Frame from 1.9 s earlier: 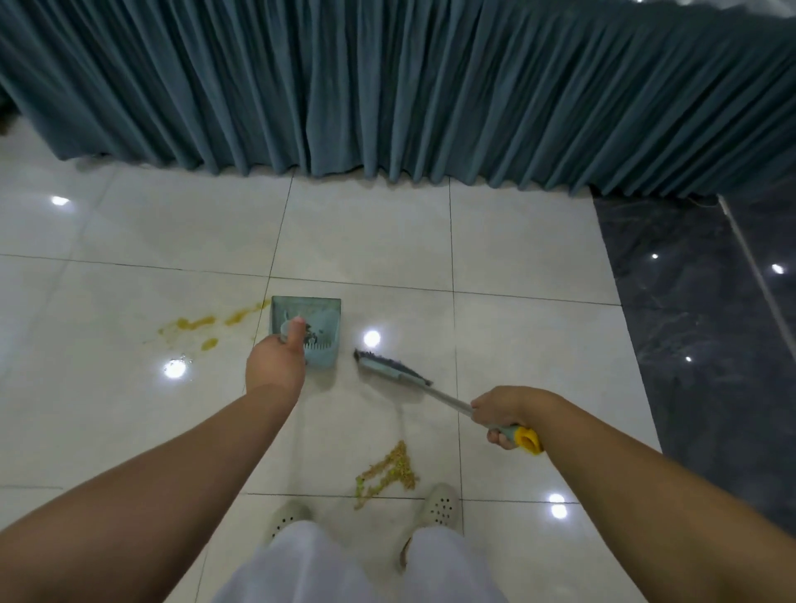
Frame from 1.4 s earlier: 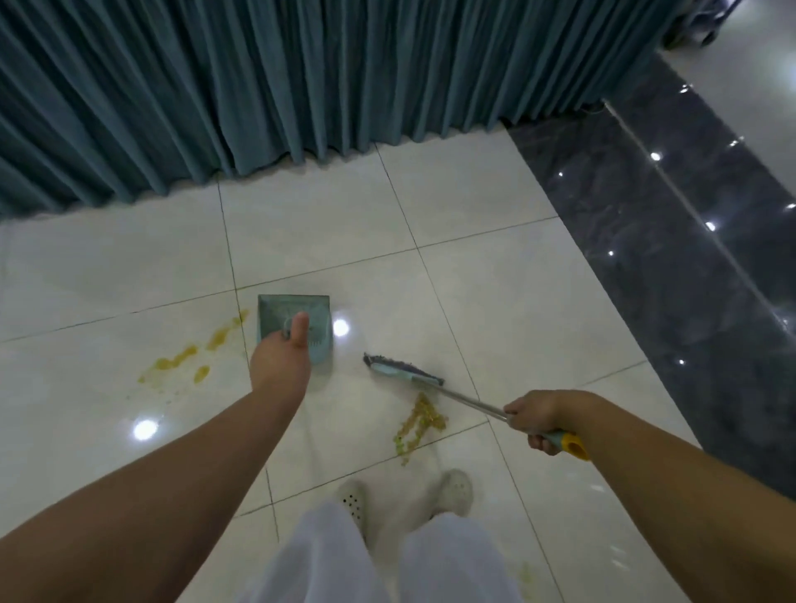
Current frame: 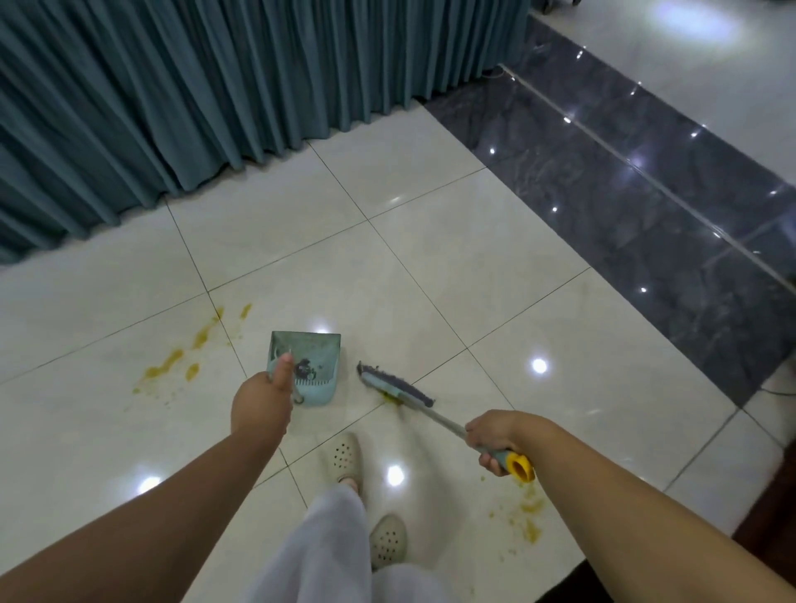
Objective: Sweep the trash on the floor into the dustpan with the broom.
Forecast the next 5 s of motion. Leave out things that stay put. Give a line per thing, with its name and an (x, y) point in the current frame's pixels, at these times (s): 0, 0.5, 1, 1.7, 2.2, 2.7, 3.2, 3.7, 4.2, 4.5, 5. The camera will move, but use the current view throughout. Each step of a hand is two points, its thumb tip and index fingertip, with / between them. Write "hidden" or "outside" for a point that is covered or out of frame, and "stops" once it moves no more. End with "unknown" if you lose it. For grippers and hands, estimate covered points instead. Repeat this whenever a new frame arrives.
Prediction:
teal long-handled dustpan: (307, 367) (280, 376) (209, 385) (170, 379) (189, 369) (226, 360) (228, 368) (242, 371) (261, 378) (253, 369) (212, 371)
teal broom with yellow handle tip: (438, 418) (445, 411) (344, 409) (301, 411) (320, 407) (323, 375) (338, 358) (361, 362) (367, 367) (351, 370) (279, 398)
pile of yellow-green scraps: (391, 398) (369, 405) (308, 386) (285, 383) (285, 383) (316, 371) (327, 370) (341, 373) (341, 373) (341, 373) (300, 377)
left hand: (283, 351)/(289, 394) (252, 361)/(257, 404) (167, 365)/(183, 411) (122, 353)/(126, 399) (146, 343)/(141, 389) (186, 345)/(176, 392) (189, 338)/(176, 386) (202, 333)/(173, 379) (223, 330)/(188, 367) (233, 327)/(204, 361) (230, 318)/(202, 355)
right hand: (473, 442)/(469, 448) (483, 435)/(481, 443) (361, 430)/(359, 436) (312, 424)/(303, 429) (326, 424)/(317, 432) (330, 385)/(325, 381) (358, 370)/(357, 365) (372, 373)/(367, 379) (376, 388)/(375, 396) (358, 394)/(358, 401) (287, 423)/(287, 430)

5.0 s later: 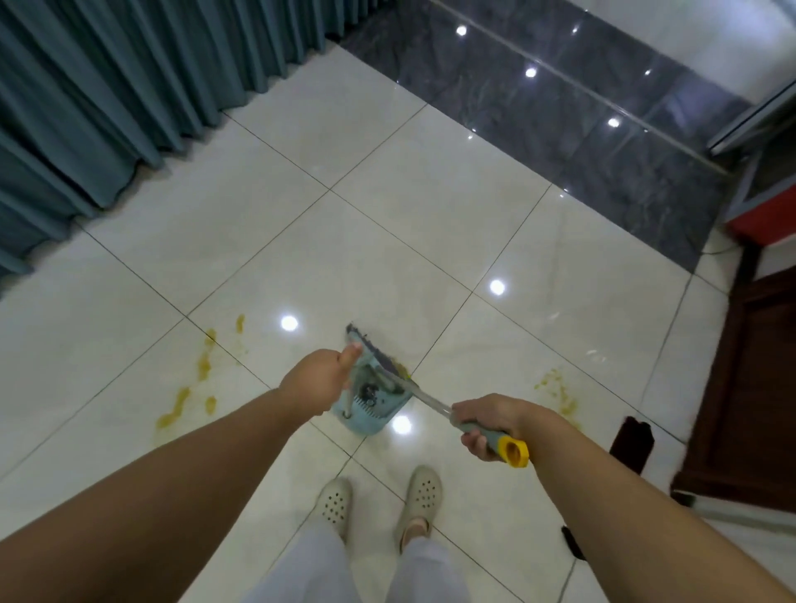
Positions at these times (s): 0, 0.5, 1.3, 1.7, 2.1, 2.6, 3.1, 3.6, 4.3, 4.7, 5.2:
teal long-handled dustpan: (367, 399) (363, 403) (341, 413) (314, 416) (290, 422) (270, 432) (259, 454) (287, 479) (283, 548) (235, 589) outside
teal broom with yellow handle tip: (429, 400) (443, 388) (428, 394) (391, 407) (394, 383) (361, 408) (422, 375) (426, 417) (391, 474) (353, 494) (309, 527)
pile of yellow-green scraps: (398, 372) (361, 397) (341, 399) (319, 404) (306, 408) (291, 414) (279, 430) (291, 450) (289, 495) (252, 527) (246, 538)
left hand: (361, 339)/(344, 387) (353, 355)/(337, 403) (311, 361)/(294, 410) (289, 381)/(260, 423) (268, 388)/(235, 432) (247, 400)/(213, 444) (212, 448)/(179, 497) (233, 474)/(204, 529) (202, 528)/(183, 601) (156, 574)/outside (140, 594)/outside
right hand: (454, 421)/(453, 427) (481, 411)/(475, 411) (473, 413)/(465, 411) (419, 428)/(423, 438) (427, 407)/(430, 414) (409, 430)/(414, 438) (443, 397)/(450, 411) (438, 448)/(443, 450) (427, 498)/(430, 501) (377, 518)/(380, 524) (353, 546)/(350, 545)

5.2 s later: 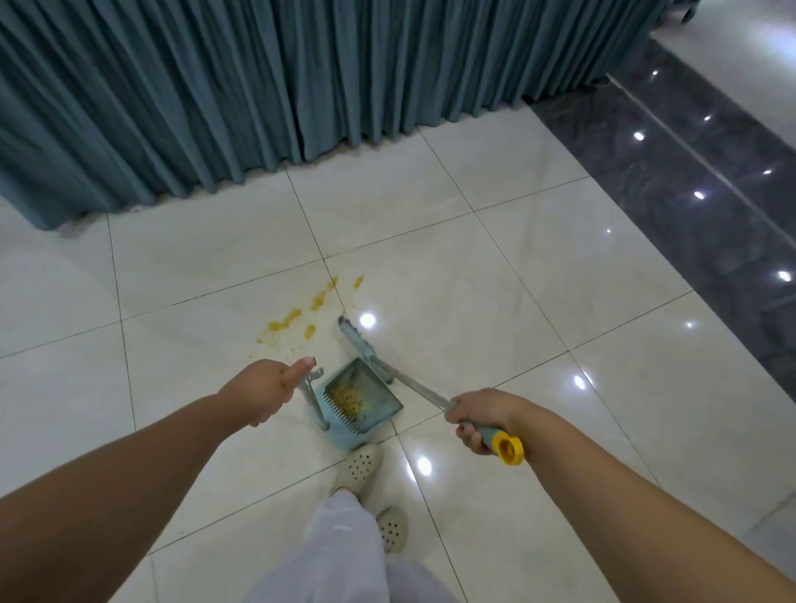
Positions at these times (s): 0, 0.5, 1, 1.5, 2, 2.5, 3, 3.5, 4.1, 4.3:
teal long-handled dustpan: (354, 403) (317, 413) (314, 422) (260, 467) (203, 506) (138, 531) (47, 563) outside outside outside
teal broom with yellow handle tip: (423, 392) (440, 354) (404, 432) (403, 445) (301, 515) (295, 482) (222, 517) (188, 549) outside outside
pile of yellow-green scraps: (347, 400) (311, 410) (307, 416) (255, 463) (202, 497) (129, 524) (34, 560) outside outside outside
left hand: (314, 357)/(284, 400) (257, 382)/(225, 430) (269, 377)/(239, 424) (202, 412)/(169, 467) (176, 448)/(135, 494) (68, 482)/(14, 544) outside outside outside outside
right hand: (450, 423)/(448, 421) (448, 374)/(455, 377) (441, 459)/(438, 457) (420, 482)/(422, 480) (331, 550)/(333, 549) (309, 519)/(314, 529) (236, 564)/(249, 562) (222, 590)/(241, 565) outside outside

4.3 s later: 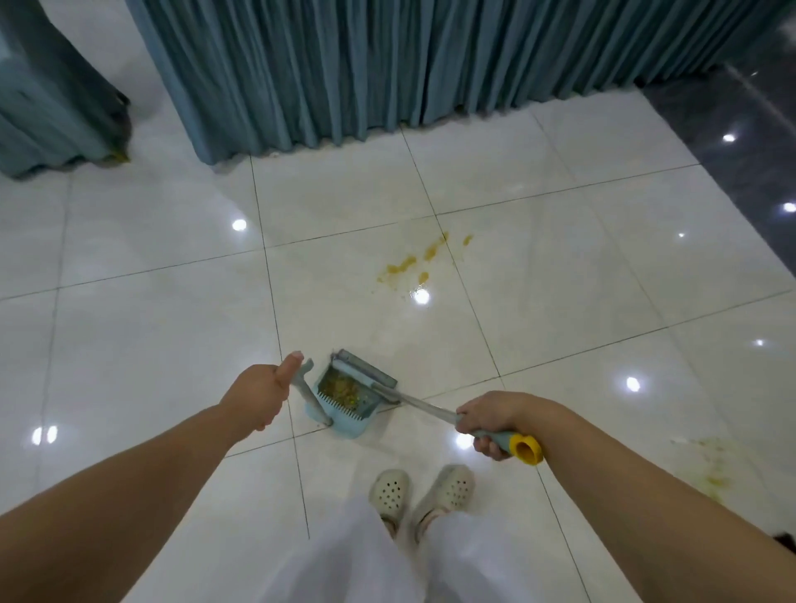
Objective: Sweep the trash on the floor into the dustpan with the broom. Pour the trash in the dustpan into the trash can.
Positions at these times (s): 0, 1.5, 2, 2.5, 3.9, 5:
teal long-handled dustpan: (346, 397) (361, 516) (428, 475) (520, 383) outside outside
teal broom with yellow handle tip: (425, 407) (435, 507) (529, 477) (636, 415) outside outside
pile of yellow-green scraps: (342, 390) (358, 515) (424, 478) (524, 377) outside outside
left hand: (301, 350)/(281, 398) (279, 478)/(260, 545) (390, 427)/(372, 480) (520, 331)/(485, 366) outside outside
right hand: (461, 428)/(455, 423) (467, 538)/(467, 537) (553, 503)/(563, 515) (652, 458)/(657, 470) outside outside

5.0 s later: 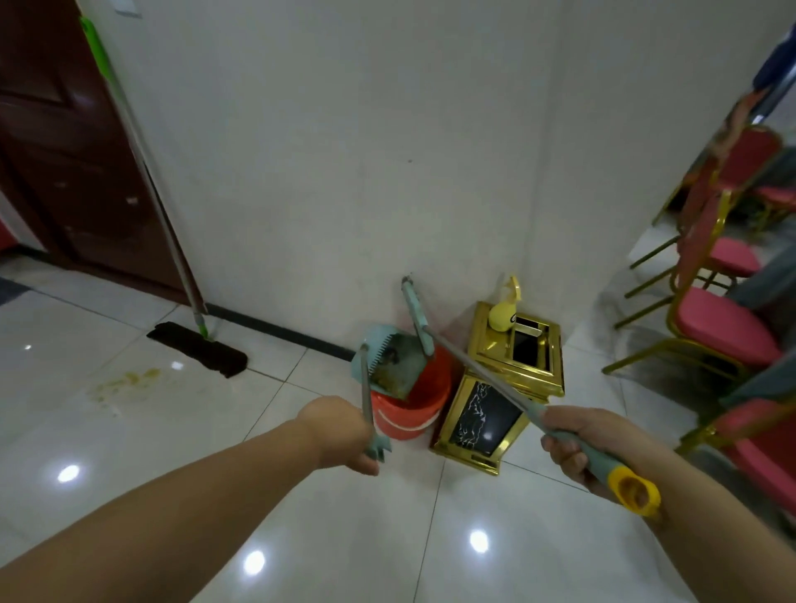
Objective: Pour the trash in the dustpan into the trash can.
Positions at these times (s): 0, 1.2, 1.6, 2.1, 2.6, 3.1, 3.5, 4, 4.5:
teal long-handled dustpan: (391, 363) (380, 378) (342, 368) (234, 413) (264, 418) (333, 374) (348, 378) (344, 377) (349, 372)
teal broom with yellow handle tip: (485, 375) (456, 390) (419, 374) (335, 375) (316, 360) (337, 338) (355, 337) (378, 330) (391, 325)
pile of yellow-green scraps: (387, 379) hidden hidden (400, 389) stops
left hand: (377, 463)/(358, 440) (324, 500)/(315, 473) (364, 429)/(335, 428) (223, 369)/(239, 417) (230, 390)/(256, 419) (316, 376)/(344, 390) (354, 377)/(385, 387) (383, 359)/(398, 382) (401, 371)/(409, 384)
right hand: (534, 417)/(530, 436) (486, 431)/(484, 448) (445, 419)/(444, 424) (373, 405)/(365, 405) (348, 372)/(346, 376) (368, 327)/(368, 331) (387, 321)/(392, 323) (404, 326)/(409, 338) (408, 311)/(416, 333)

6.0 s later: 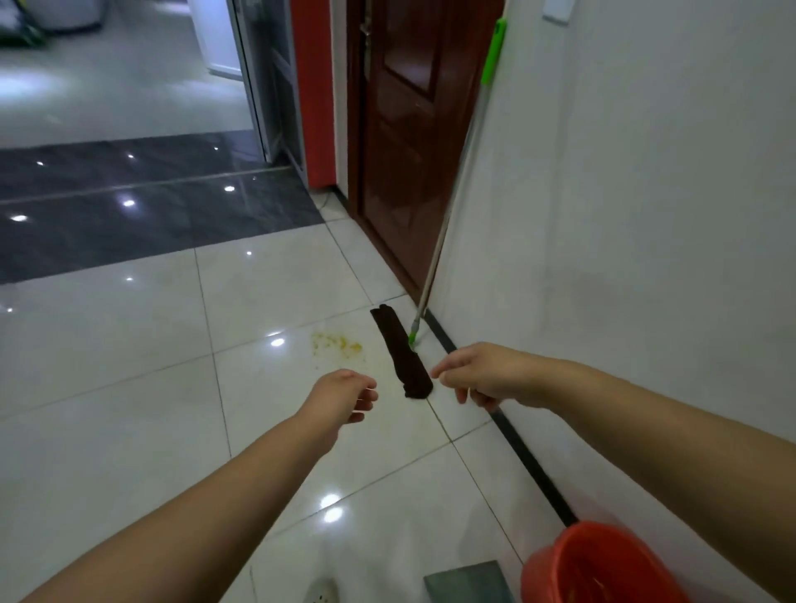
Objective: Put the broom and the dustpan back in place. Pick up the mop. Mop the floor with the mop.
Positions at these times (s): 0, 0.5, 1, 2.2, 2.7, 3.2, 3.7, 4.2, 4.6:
flat mop with green grip and dark pad: (450, 211) (450, 211) (450, 211) (469, 186) (460, 169) (445, 216) (462, 330) (436, 437) (406, 471)
left hand: (368, 382)/(375, 388) (314, 277)/(320, 281) (368, 186)/(375, 188) (337, 162)/(345, 164) (321, 178)/(326, 177) (340, 213)/(343, 209) (343, 310)/(346, 310) (401, 427)/(406, 430) (378, 467)/(380, 469)
right hand: (442, 374)/(427, 371) (395, 266)/(386, 269) (425, 182)/(420, 187) (444, 137)/(443, 137) (413, 108)/(416, 110) (383, 169)/(388, 169) (413, 309)/(414, 307) (437, 437)/(441, 440) (386, 481)/(387, 486)

